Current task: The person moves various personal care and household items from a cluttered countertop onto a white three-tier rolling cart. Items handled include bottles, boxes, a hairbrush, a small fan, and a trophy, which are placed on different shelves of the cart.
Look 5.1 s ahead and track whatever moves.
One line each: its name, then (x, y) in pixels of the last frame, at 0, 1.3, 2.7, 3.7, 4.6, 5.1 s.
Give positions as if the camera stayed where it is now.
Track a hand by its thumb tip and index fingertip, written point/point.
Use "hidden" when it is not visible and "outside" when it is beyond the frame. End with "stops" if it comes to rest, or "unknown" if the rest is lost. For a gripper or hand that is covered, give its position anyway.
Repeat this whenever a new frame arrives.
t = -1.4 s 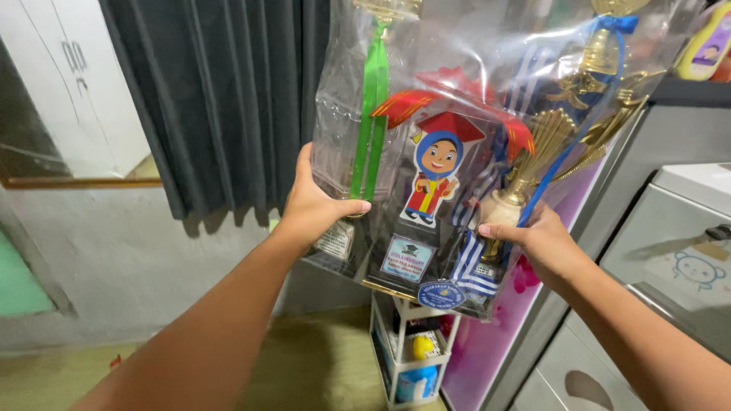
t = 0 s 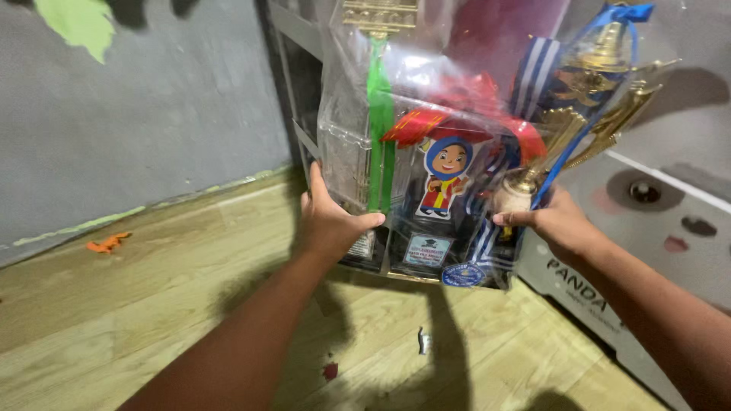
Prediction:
plastic-wrapped bundle of trophies: (448, 154) (453, 225) (475, 206) stops
left hand: (380, 220)/(310, 161) (399, 248)/(367, 217) (325, 81)/(262, 35) unknown
right hand: (501, 221)/(503, 192) (490, 271)/(499, 251) (395, 44)/(399, 25) unknown

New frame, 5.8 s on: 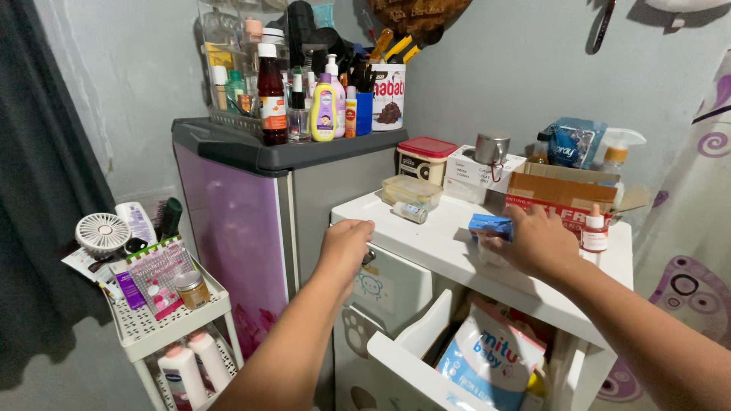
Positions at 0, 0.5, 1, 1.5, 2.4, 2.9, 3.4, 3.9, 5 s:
plastic drawer with panda print: (445, 386) (445, 386) (445, 386) (445, 386) (447, 410) (462, 389) (503, 350) (504, 338) (504, 338)
small dropper bottle with pink cap: (594, 232) (581, 233) (571, 234) (563, 238) (572, 220) stops
Mitu baby wipes pack: (489, 360) (489, 360) (489, 360) (489, 360) (512, 390) (547, 225) (538, 207) (559, 220) (465, 219)
left hand: (372, 223)/(374, 228) (385, 213)/(374, 212) (411, 219)/(406, 220) (410, 226)/(403, 224) (416, 373)/(419, 345) (396, 388)/(417, 331) (459, 330)/(446, 275) (484, 290)/(499, 226) (382, 206)/(379, 207)
right hand: (488, 245)/(505, 214) (528, 210)/(541, 201) (568, 221)/(580, 220) (557, 215)/(567, 202) (513, 363)/(519, 340) (584, 187)/(595, 188) (585, 184)/(592, 185) (613, 202)/(606, 202) (507, 194)/(503, 198)

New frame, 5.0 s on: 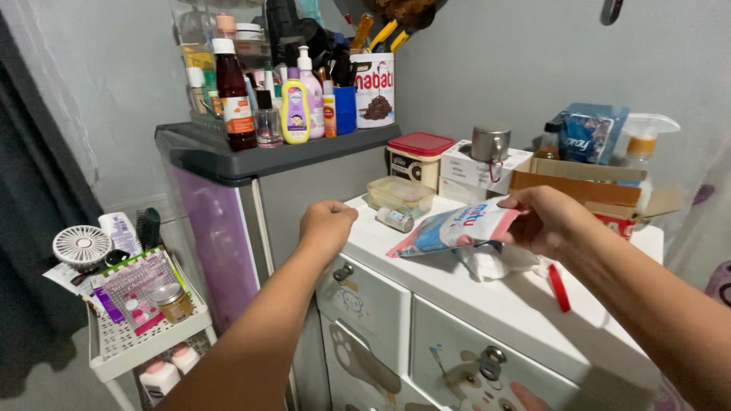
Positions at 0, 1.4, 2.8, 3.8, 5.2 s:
Mitu baby wipes pack: (457, 228) (440, 253) stops
steel mug with red carabiner: (490, 143) (447, 161) (391, 200) stops
cream tub with red lid: (419, 160) (419, 160) (419, 160) (409, 162) (394, 158)
left hand: (353, 214)/(351, 215) (352, 200)/(351, 198) (374, 184)/(366, 166) (395, 173)/(393, 179) (383, 178)/(381, 184)
right hand: (507, 200)/(503, 203) (480, 176)/(485, 181) (434, 199)/(438, 197) (448, 160)/(441, 166) (428, 165)/(423, 168)

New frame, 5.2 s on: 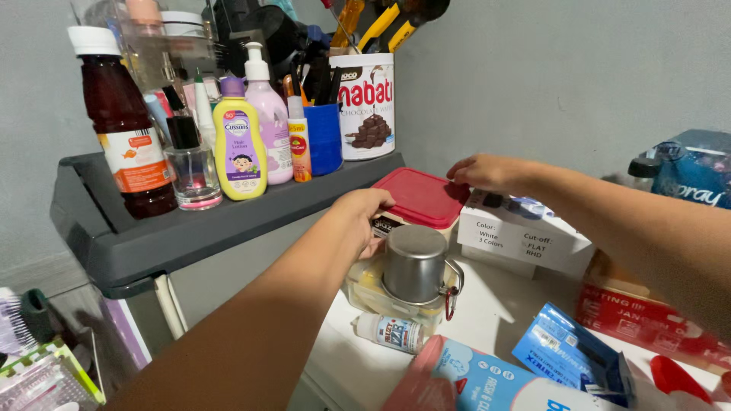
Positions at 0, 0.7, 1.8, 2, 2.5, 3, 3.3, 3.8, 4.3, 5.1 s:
cream tub with red lid: (419, 209) (420, 205) (418, 208) (415, 207) (414, 206) (412, 203) (402, 205) (401, 216) (392, 220) (392, 220)
white printed Z1 product box: (525, 234) (525, 236) (522, 231) (522, 231) (522, 231) (522, 231) (522, 231) (522, 231) (495, 254) (510, 167)
left hand: (393, 202)/(390, 211) (398, 196)/(391, 202) (389, 207)/(384, 211) (384, 217)/(375, 224) (387, 217)/(369, 235) (366, 220)/(358, 225) (360, 211)/(354, 209) (355, 206)/(350, 208) (335, 214)/(337, 224) (341, 215)/(336, 227)
right hand: (460, 181)/(451, 183) (476, 225)/(458, 173) (471, 190)/(457, 180) (468, 190)/(453, 178) (467, 187)/(453, 181) (465, 183)/(452, 176) (457, 187)/(444, 170) (467, 188)/(444, 169) (517, 243)/(514, 204) (547, 108)/(552, 124)

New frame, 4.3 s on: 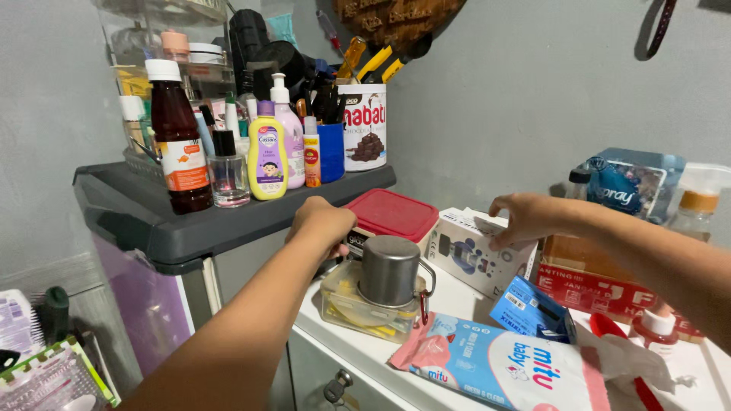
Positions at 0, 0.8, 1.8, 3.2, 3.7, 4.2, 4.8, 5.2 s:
steel mug with red carabiner: (389, 269) (389, 269) (389, 269) (389, 269) (400, 272) (359, 240) (189, 286) (76, 370)
white printed Z1 product box: (477, 251) (487, 182) (440, 189) (400, 198) stops
clear plastic container with yellow contents: (369, 306) (369, 306) (369, 306) (369, 306) (375, 307) (322, 318) (121, 403) outside
left hand: (341, 223)/(343, 231) (346, 223)/(342, 233) (332, 229)/(324, 219) (350, 272)/(335, 281) (361, 275)/(351, 279) (309, 287)/(312, 285) (147, 343)/(162, 344) outside
right hand: (496, 249)/(492, 217) (515, 136)/(520, 150) (483, 172)/(480, 186) (499, 227)/(502, 233) (451, 277)/(449, 284) (431, 246)/(425, 254) (286, 280)/(285, 288) (169, 359)/(173, 362)

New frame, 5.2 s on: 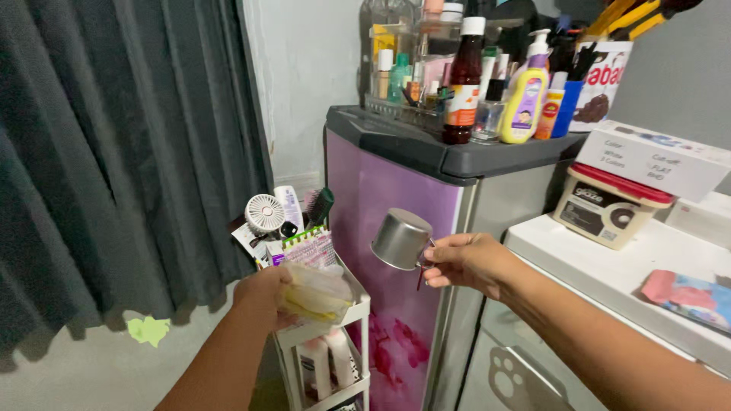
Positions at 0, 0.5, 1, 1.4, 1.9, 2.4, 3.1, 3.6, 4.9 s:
steel mug with red carabiner: (401, 239) (352, 267) (343, 289) (351, 283) (351, 289) (355, 291) (329, 287) (311, 284) (311, 284)
clear plastic container with yellow contents: (314, 293) (299, 310) (322, 324) (316, 316) (314, 315) (318, 314) (288, 294) stops
small white box: (702, 217) (702, 217) (702, 217) (702, 217) (702, 217) (702, 217) (702, 217) hidden (651, 209)
left hand: (288, 276)/(286, 281) (282, 292)/(279, 292) (301, 296)/(303, 296) (328, 343)/(308, 306) (325, 338)/(305, 304) (321, 336)/(306, 301) (366, 230)/(356, 199) (481, 189)/(480, 152) (574, 183)/(566, 153)
right hand: (431, 251)/(427, 255) (377, 275)/(374, 279) (363, 296)/(363, 299) (364, 297)/(365, 296) (362, 303)/(365, 306) (362, 309)/(369, 305) (390, 230)/(392, 208) (633, 189)/(657, 190) (662, 229)/(675, 189)

